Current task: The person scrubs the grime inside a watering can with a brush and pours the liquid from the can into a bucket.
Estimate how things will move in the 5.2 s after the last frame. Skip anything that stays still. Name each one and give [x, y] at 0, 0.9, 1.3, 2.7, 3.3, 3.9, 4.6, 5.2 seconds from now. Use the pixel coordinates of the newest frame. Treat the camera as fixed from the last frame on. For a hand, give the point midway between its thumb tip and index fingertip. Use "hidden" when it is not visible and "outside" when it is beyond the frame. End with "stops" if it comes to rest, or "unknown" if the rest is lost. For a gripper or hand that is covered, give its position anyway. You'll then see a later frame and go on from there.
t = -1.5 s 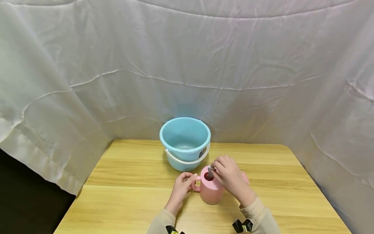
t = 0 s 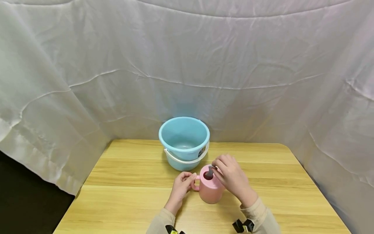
right hand: [213, 167] [212, 169] [210, 168] [211, 174] [212, 173] [213, 168] [211, 172] [210, 177]

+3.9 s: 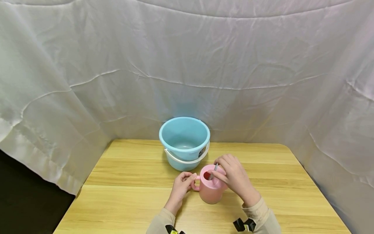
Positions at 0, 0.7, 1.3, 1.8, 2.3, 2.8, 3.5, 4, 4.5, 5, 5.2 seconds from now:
right hand: [213, 169] [211, 172] [211, 177] [210, 178] [211, 175] [212, 170] [210, 176] [210, 177] [211, 174] stops

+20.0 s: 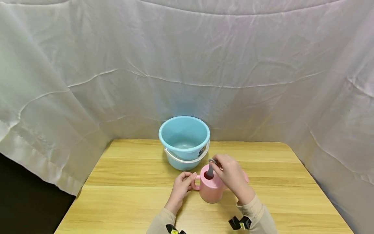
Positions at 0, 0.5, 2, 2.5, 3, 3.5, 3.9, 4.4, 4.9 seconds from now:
right hand: [212, 163] [212, 164] [208, 169] [210, 168] [212, 166] [208, 172] [208, 173] [207, 171] [208, 168]

